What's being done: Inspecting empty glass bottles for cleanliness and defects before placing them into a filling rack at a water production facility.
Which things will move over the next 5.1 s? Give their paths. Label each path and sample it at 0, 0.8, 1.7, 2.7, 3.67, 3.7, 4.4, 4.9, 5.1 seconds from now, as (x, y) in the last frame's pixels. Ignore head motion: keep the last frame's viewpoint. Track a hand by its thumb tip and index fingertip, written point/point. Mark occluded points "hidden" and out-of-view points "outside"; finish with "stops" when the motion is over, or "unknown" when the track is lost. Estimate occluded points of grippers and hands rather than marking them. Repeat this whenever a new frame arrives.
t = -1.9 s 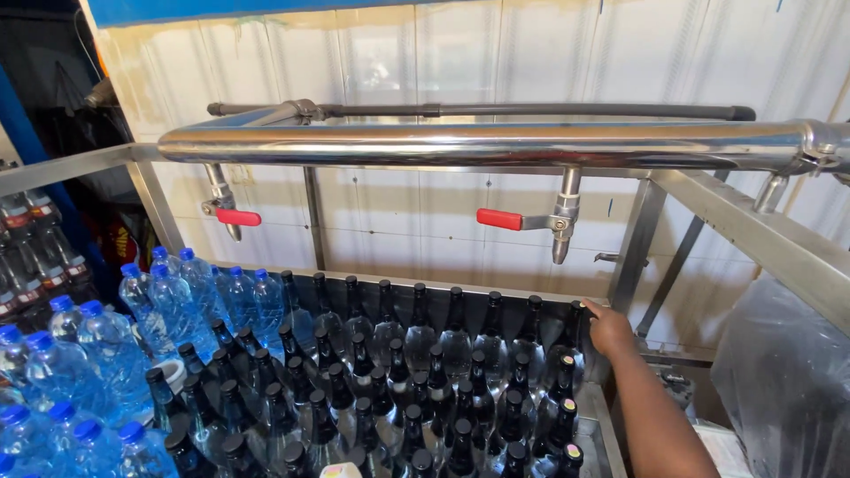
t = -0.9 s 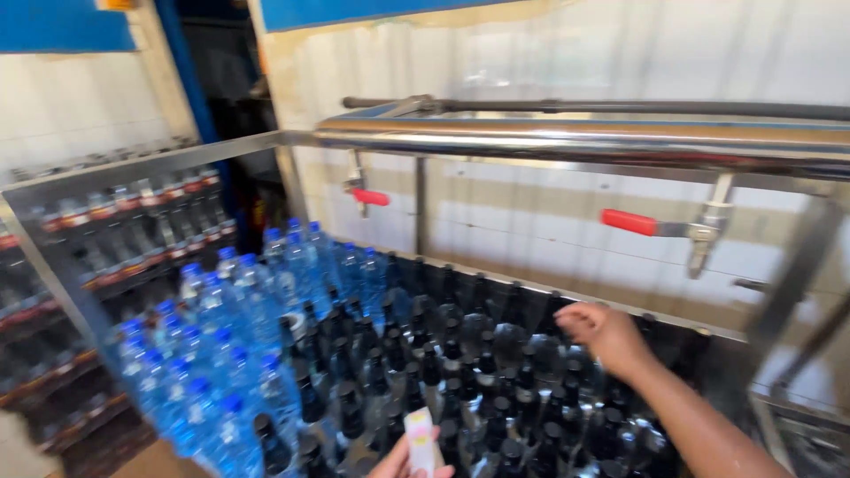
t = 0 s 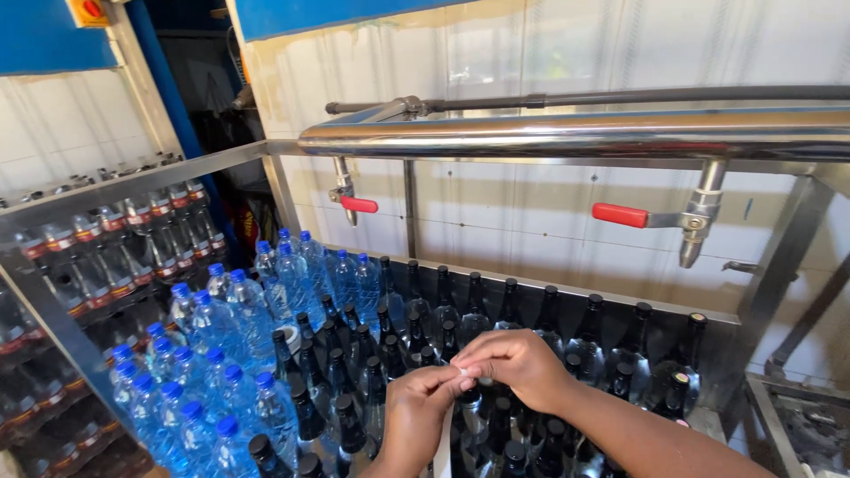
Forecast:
white strip of stickers: (444, 432) (488, 380) (440, 372) (444, 332) (421, 371) (420, 368) (414, 357) (423, 337) (421, 340)
left hand: (470, 380)/(474, 372) (485, 344)/(482, 326) (434, 333)/(444, 319) (441, 337)/(451, 328) (419, 348)/(423, 327) (418, 347)/(422, 327) (424, 341)/(429, 325) (430, 342)/(439, 328) (427, 340)/(442, 336)
right hand: (465, 369)/(459, 369) (669, 320)/(640, 298) (615, 315)/(614, 309) (458, 306)/(453, 312) (624, 324)/(594, 289) (624, 323)/(594, 290) (423, 337)/(417, 308) (422, 340)/(414, 323) (425, 329)/(417, 331)

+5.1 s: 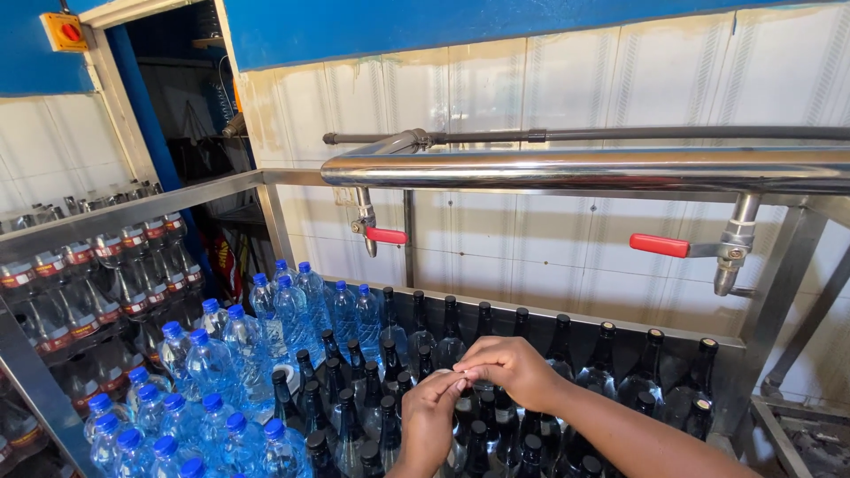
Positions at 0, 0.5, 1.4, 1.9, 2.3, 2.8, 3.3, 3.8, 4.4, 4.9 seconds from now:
white strip of stickers: (458, 381) (425, 407) (417, 408) (440, 423) (422, 383) (409, 400) (409, 409) (393, 426) (352, 418) (317, 412)
left hand: (463, 380)/(477, 376) (417, 371)/(420, 351) (411, 388)/(414, 358) (431, 378)/(446, 367) (425, 382)/(430, 371) (404, 394)/(409, 385) (407, 398)/(411, 388) (385, 397)/(392, 386) (357, 378)/(361, 371) (335, 386)/(339, 386)
right hand: (465, 369)/(455, 371) (555, 318)/(549, 308) (568, 327)/(571, 325) (433, 375)/(428, 370) (450, 335)/(443, 342) (532, 315)/(514, 302) (546, 327)/(519, 307) (536, 325)/(520, 309) (433, 329)/(432, 320) (333, 369)/(330, 352)

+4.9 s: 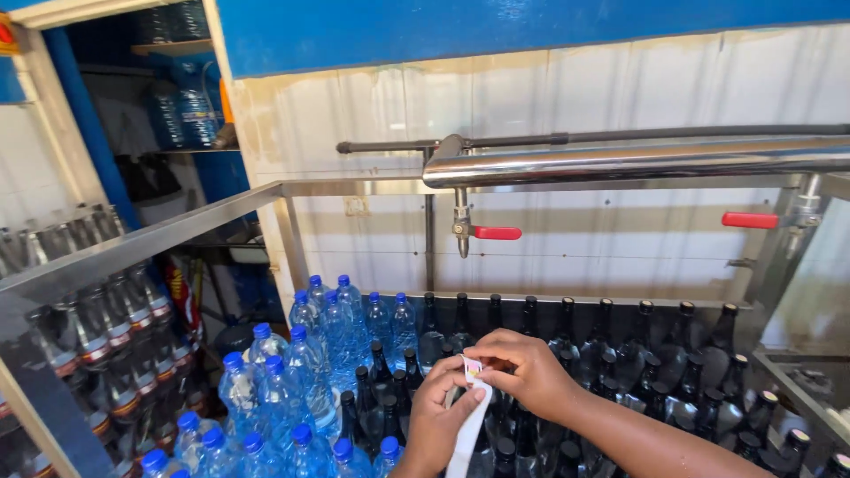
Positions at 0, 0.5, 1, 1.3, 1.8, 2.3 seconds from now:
white strip of stickers: (470, 418) (470, 419) (465, 362) (472, 393) (462, 388) (460, 390)
left hand: (485, 389)/(481, 388) (491, 373)/(497, 371) (481, 369)/(486, 365) (473, 369)/(473, 364) (473, 385)/(470, 379) (468, 386)/(462, 373)
right hand: (475, 372)/(464, 356) (495, 361)/(484, 362) (493, 343)/(485, 351) (529, 289)/(526, 293) (547, 308)/(525, 294) (542, 315)/(528, 295)

